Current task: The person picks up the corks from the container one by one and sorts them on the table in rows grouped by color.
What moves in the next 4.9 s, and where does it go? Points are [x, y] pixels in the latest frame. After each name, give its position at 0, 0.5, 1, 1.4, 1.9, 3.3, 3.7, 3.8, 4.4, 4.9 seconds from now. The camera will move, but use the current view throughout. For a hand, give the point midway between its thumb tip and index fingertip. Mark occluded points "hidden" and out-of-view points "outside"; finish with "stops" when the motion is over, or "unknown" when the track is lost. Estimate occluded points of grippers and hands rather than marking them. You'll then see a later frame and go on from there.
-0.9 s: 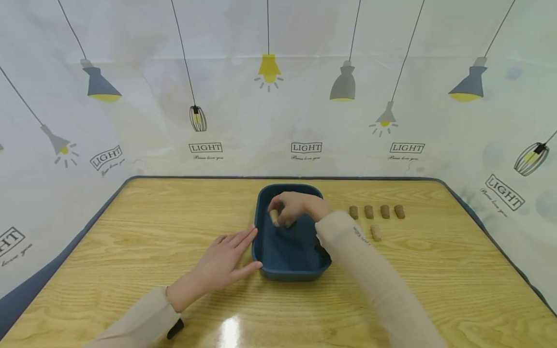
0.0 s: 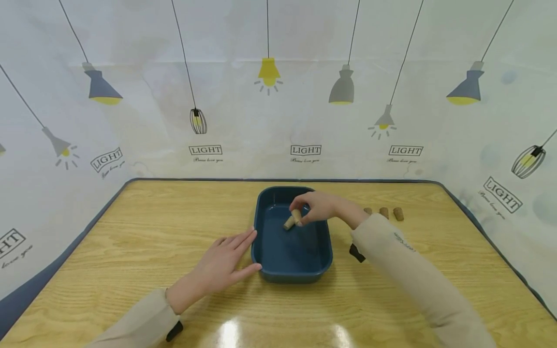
light tan cork: [298, 217] [316, 219] [343, 221] [365, 229] [382, 235] [392, 236] stops
right hand: [293, 216] [311, 216] [337, 219] [359, 222] [375, 228] [386, 226] [375, 217] [370, 216] [335, 212] [301, 200]

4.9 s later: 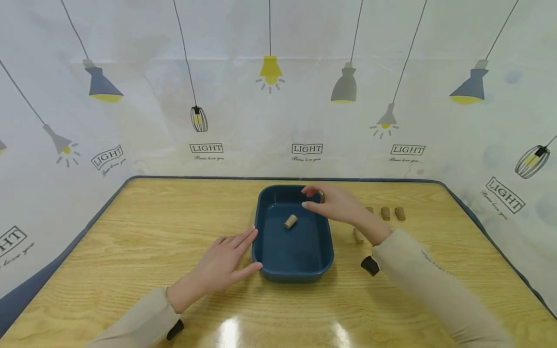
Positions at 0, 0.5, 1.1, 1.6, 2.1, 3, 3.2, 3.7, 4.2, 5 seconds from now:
light tan cork: [291, 221] [291, 221] [291, 221] [291, 221] [289, 223] [286, 217] [283, 213] [288, 203] [303, 201] [327, 214]
right hand: [302, 199] [282, 186] [276, 192] [282, 204] [286, 213] [283, 213] [280, 208] [286, 200] [300, 199] [323, 210]

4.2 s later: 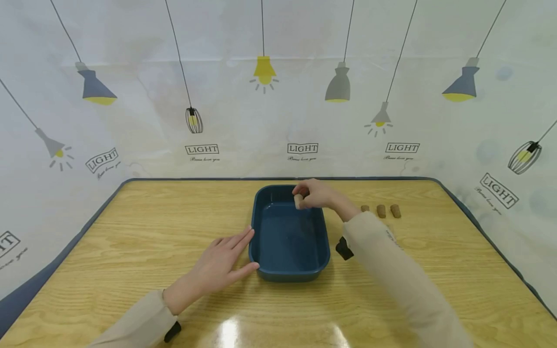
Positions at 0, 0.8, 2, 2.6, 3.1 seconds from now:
light tan cork: [298, 201] [322, 213] [393, 221] [405, 232] hidden
right hand: [296, 199] [319, 209] [386, 216] [398, 225] unknown

